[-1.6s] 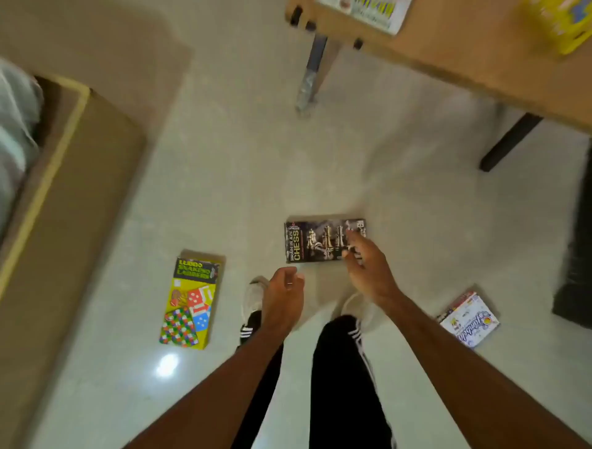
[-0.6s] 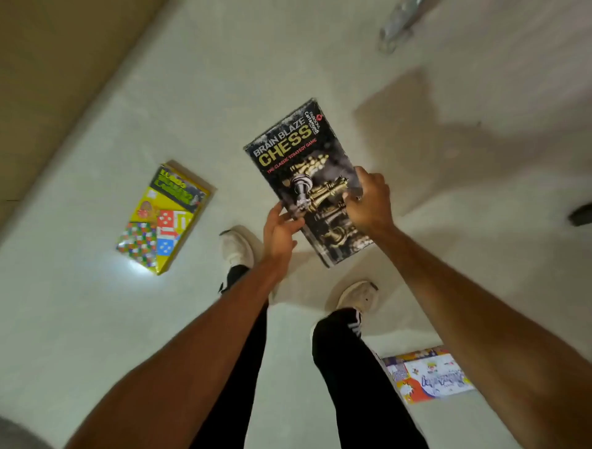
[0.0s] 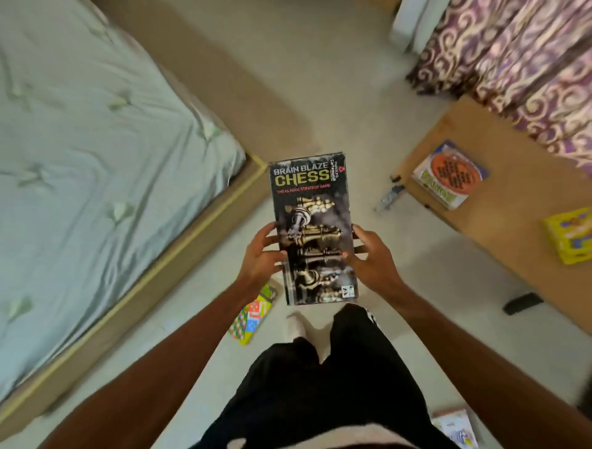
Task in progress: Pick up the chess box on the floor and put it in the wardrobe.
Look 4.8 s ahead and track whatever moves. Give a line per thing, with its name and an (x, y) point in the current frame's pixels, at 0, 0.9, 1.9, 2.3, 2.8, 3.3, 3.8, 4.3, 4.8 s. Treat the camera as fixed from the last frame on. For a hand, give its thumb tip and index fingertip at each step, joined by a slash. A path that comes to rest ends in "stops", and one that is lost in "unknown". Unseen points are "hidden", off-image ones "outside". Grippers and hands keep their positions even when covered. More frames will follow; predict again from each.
black chess box: (314, 229) outside outside outside outside outside outside outside outside
left hand: (284, 261)/(282, 229) outside outside outside outside outside outside outside outside
right hand: (340, 246)/(349, 227) outside outside outside outside outside outside outside outside

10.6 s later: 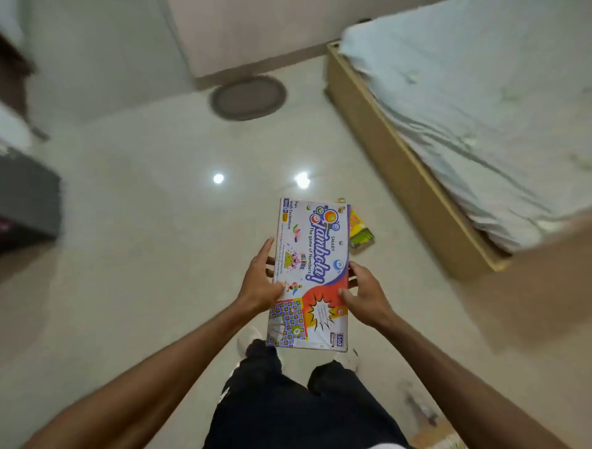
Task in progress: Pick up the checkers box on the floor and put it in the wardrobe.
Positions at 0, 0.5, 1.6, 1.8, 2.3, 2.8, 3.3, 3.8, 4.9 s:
white Tambola game box: (311, 274) (586, 346) outside outside outside outside outside outside outside
left hand: (289, 285)/(274, 240) (542, 328)/(570, 288) outside outside outside outside outside outside outside
right hand: (339, 289)/(339, 268) outside outside outside outside outside outside outside outside

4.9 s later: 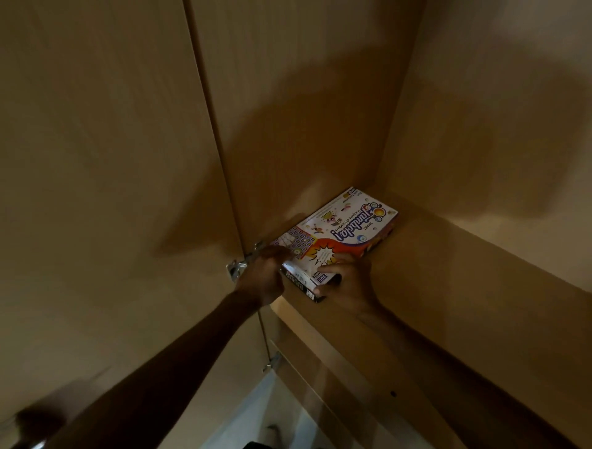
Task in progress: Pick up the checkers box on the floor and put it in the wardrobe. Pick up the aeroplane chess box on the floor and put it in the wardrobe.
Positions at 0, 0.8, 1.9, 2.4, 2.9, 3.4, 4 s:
white Tambola game box: (335, 238) (336, 253) hidden hidden hidden hidden hidden
left hand: (270, 271)/(293, 256) outside unknown
right hand: (314, 294)/(319, 272) outside/(221, 425) unknown

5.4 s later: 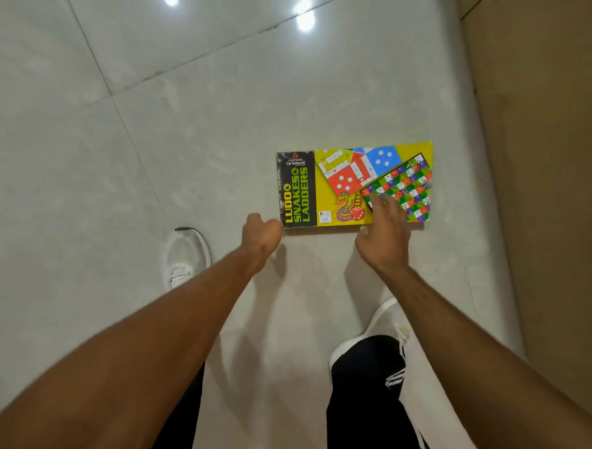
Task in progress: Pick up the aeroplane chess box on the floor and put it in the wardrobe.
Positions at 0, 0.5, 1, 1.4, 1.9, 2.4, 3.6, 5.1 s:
yellow Ludo Snakes & Ladders box: (355, 186) (326, 203) (326, 209) hidden hidden hidden hidden hidden
left hand: (278, 228)/(264, 221) (283, 222)/(283, 208) (286, 233)/(289, 199) unknown
right hand: (364, 232)/(373, 199) (356, 235)/(367, 203) (346, 249)/(350, 223) unknown

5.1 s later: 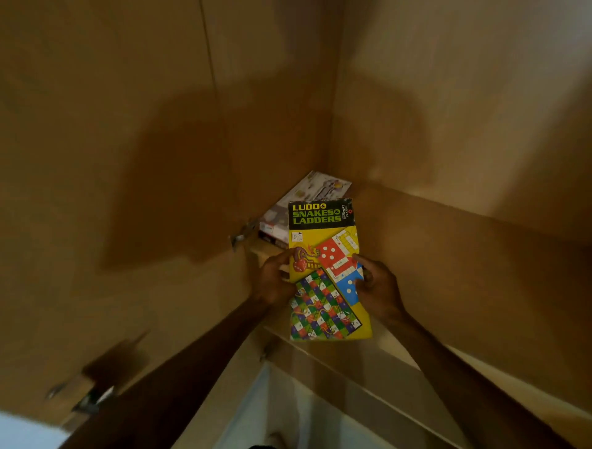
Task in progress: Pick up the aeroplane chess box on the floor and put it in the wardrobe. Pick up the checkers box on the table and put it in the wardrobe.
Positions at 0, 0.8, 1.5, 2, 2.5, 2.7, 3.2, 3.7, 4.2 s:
yellow Ludo Snakes & Ladders box: (327, 268) (331, 183) (329, 184) (324, 203) hidden hidden hidden hidden hidden
left hand: (311, 288)/(305, 255) (282, 221)/(294, 215) (281, 250)/(275, 235) (233, 442)/(225, 422) unknown
right hand: (355, 283)/(352, 259) (327, 225)/(322, 217) (320, 236)/(310, 226) (272, 381)/(259, 364) outside unknown

